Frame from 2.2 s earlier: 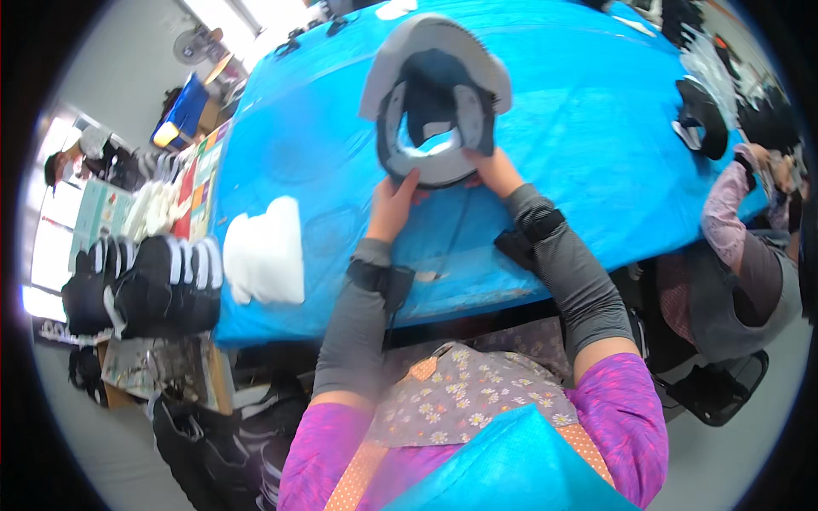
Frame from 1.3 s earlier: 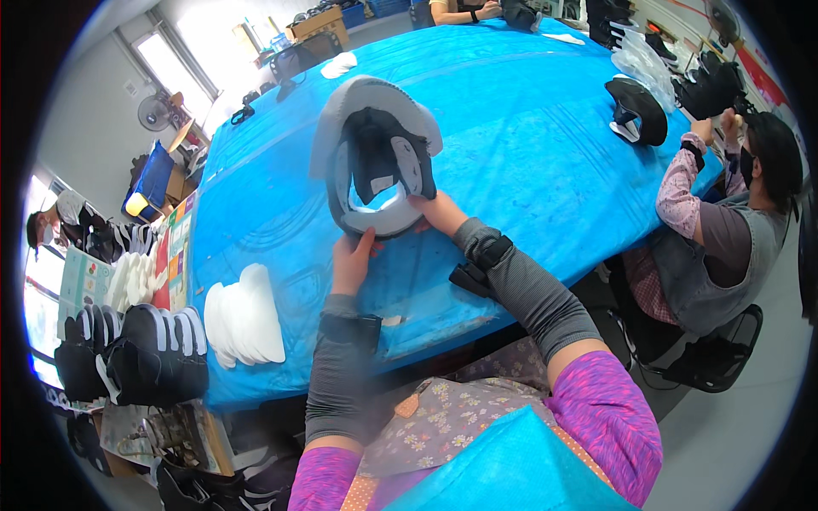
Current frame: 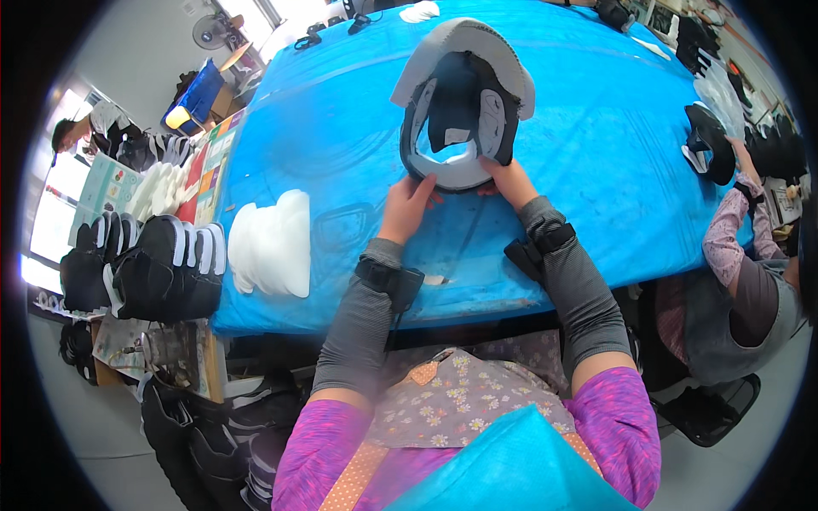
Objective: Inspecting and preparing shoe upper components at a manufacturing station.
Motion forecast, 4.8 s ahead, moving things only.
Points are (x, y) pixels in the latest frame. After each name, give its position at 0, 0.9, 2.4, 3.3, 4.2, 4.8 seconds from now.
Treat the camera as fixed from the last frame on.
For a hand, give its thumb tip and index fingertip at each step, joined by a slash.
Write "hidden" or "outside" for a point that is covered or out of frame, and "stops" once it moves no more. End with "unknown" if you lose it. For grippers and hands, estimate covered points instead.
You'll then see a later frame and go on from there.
black shoe upper with white toe lining: (461, 105) (459, 105) (421, 155) (438, 139) stops
left hand: (433, 176)/(435, 187) (433, 174)/(433, 187) (367, 163)/(387, 149) (423, 184)/(426, 161) (433, 192)/(433, 160) (432, 192)/(433, 160)
right hand: (482, 156)/(480, 161) (480, 157)/(478, 162) (468, 185)/(454, 174) (480, 183)/(467, 157) (476, 187)/(464, 159) (473, 188)/(461, 161)

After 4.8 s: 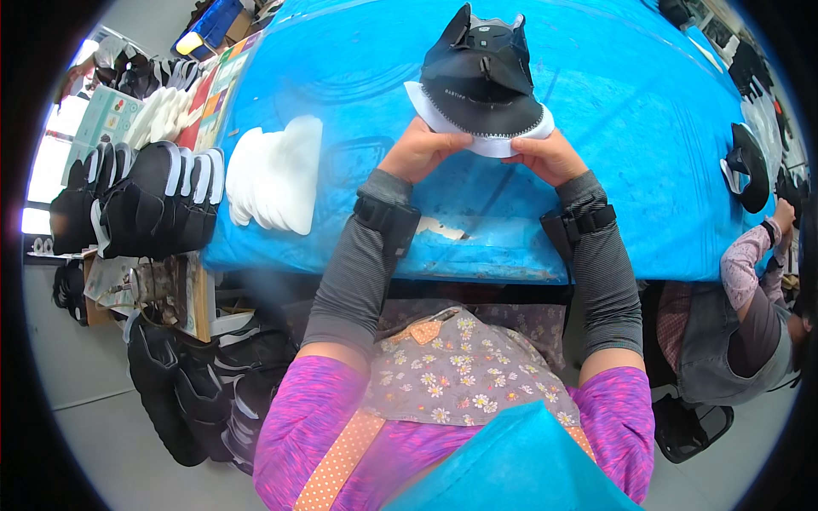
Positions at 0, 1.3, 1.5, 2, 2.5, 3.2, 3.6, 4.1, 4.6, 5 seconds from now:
left hand: (468, 136)/(472, 101) (485, 138)/(483, 109) (466, 121)/(469, 100) (452, 118)/(463, 97) (465, 130)/(466, 99) (470, 131)/(472, 95) (471, 125)/(470, 93) (476, 120)/(446, 86) (485, 143)/(437, 78) (482, 138)/(441, 77)
right hand: (513, 141)/(503, 109) (500, 137)/(495, 118) (503, 133)/(496, 120) (517, 123)/(504, 103) (516, 128)/(508, 106) (513, 129)/(501, 110) (504, 136)/(503, 103) stops

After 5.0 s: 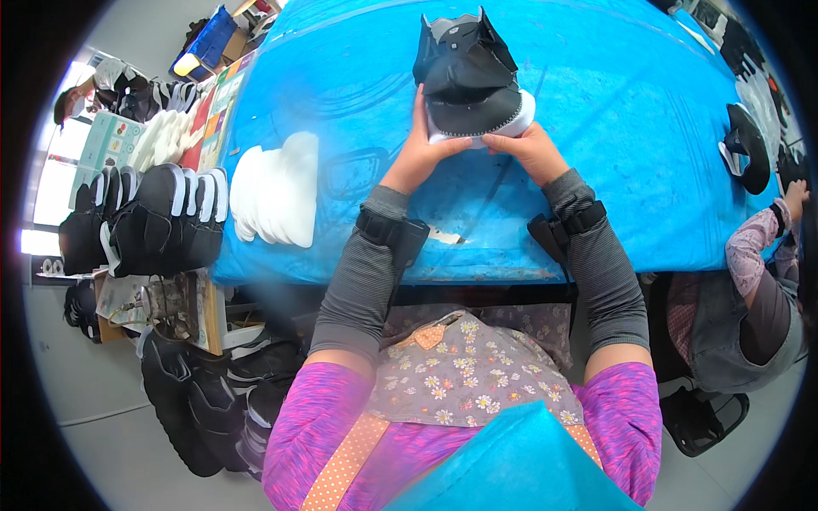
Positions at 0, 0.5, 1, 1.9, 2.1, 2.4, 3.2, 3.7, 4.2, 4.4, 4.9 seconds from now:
black shoe upper with white toe lining: (470, 79) (470, 78) (468, 79) (466, 74) (468, 69) (494, 62) (468, 64) stops
black shoe upper with white toe lining: hidden hidden hidden hidden hidden (405, 27) (405, 27) (408, 13) (324, 76) (291, 193) (308, 288)
left hand: (470, 144)/(428, 86) (466, 137)/(429, 84) (483, 154)/(446, 86) (474, 136)/(434, 84) (475, 134)/(431, 82) (473, 134)/(444, 84) (428, 106)/(432, 107) (379, 63)/(364, 51) (267, 83)/(275, 80) (248, 205)/(266, 181) (371, 265)/(382, 256)
right hand: (489, 139)/(483, 123) (489, 128)/(508, 98) (483, 149)/(515, 92) (482, 138)/(499, 91) (484, 134)/(499, 89) (486, 131)/(499, 91) (537, 98)/(536, 96) (527, 100)/(526, 99) (499, 115)/(499, 111) (495, 120)/(496, 108) (463, 82)/(468, 90)

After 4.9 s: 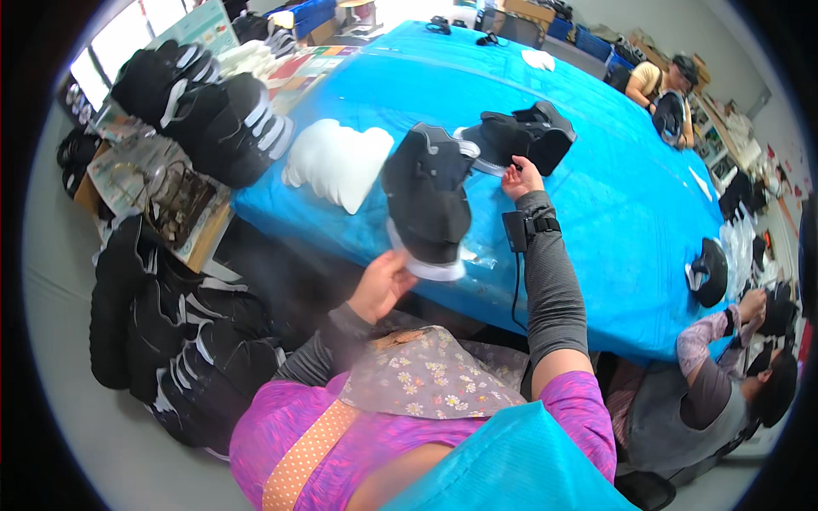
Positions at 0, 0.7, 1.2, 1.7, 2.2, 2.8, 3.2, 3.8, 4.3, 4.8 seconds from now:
black shoe upper with white toe lining: (521, 138) (505, 129) (515, 142) (390, 118) (310, 157) (320, 171) (271, 130) (211, 112) (229, 98) (210, 98)
left hand: (398, 251)/(409, 249) (413, 279)/(413, 299) (386, 271)/(389, 281) (424, 222)/(361, 162) (336, 227)/(272, 186) (335, 248)/(285, 196) (184, 163)/(201, 127) (152, 91)/(154, 92) (187, 54)/(159, 59) (202, 58)/(189, 55)
right hand: (512, 155)/(513, 163) (523, 135)/(539, 133) (549, 120)/(558, 124) (471, 95)/(475, 102) (346, 216)/(340, 177) (406, 196)/(371, 157) (462, 181)/(450, 148) (530, 223)/(525, 222) (527, 228)/(523, 226) (528, 231)/(523, 229)

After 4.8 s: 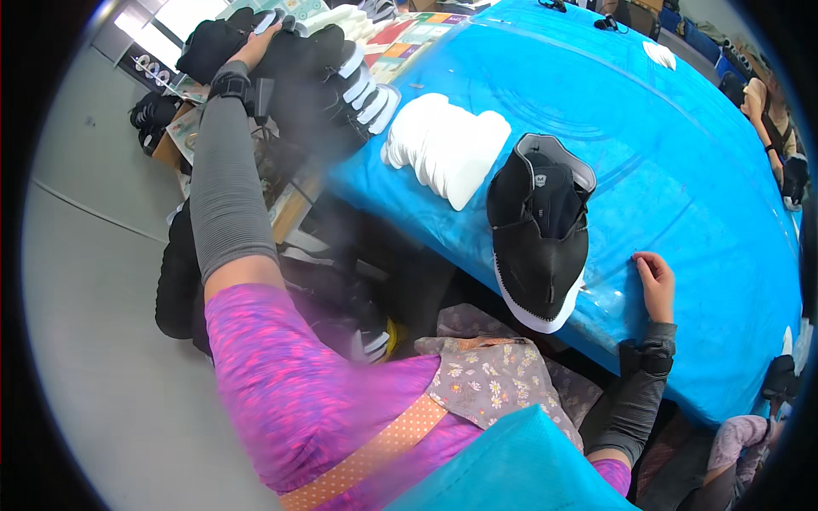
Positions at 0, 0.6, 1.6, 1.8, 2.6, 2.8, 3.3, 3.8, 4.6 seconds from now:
black shoe upper with white toe lining: (539, 230) (539, 230) (539, 230) (539, 230) (539, 230) (539, 230) (539, 230) (539, 230) (591, 308)
white heel stiffener piece: hidden hidden (472, 155) (468, 153) (552, 281) (607, 251) (562, 301) (561, 319) (635, 374)
left hand: (281, 25)/(267, 22) (302, 22)/(283, 25) (469, 180)/(438, 166) (462, 174)/(434, 165) (527, 249)/(534, 242) (564, 285)/(567, 234) (573, 343)/(582, 278) (552, 334)/(562, 273) (591, 254)/(621, 252)
right hand: (640, 261)/(635, 257) (635, 255)/(633, 251) (635, 254)/(634, 250) (636, 254)/(633, 250) (607, 307)/(609, 295) (619, 306)/(619, 295) (580, 335)/(591, 306) (573, 354)/(591, 299) (630, 417)/(646, 321)

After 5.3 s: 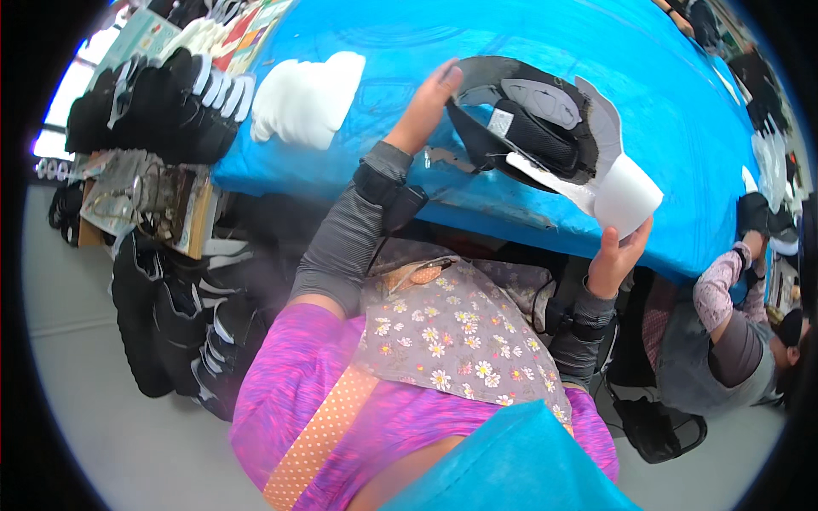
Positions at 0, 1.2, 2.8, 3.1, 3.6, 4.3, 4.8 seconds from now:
black shoe upper with white toe lining: (537, 132) (561, 191) (566, 196) (562, 195) (564, 198) stops
white heel stiffener piece: (626, 197) (513, 124) (515, 117) (513, 120) (510, 122) (505, 129) (478, 140)
left hand: (461, 73)/(462, 65) (495, 109)/(513, 95) (501, 114)/(514, 96) (497, 114)/(510, 97) (496, 119)/(509, 97) (515, 138)/(518, 111) (507, 122)/(503, 110)
right hand: (618, 228)/(641, 196) (505, 173)/(559, 144) (509, 170)/(562, 137) (509, 173)/(560, 141) (503, 172)/(554, 139) (494, 179)/(538, 142) (488, 184)/(552, 149)

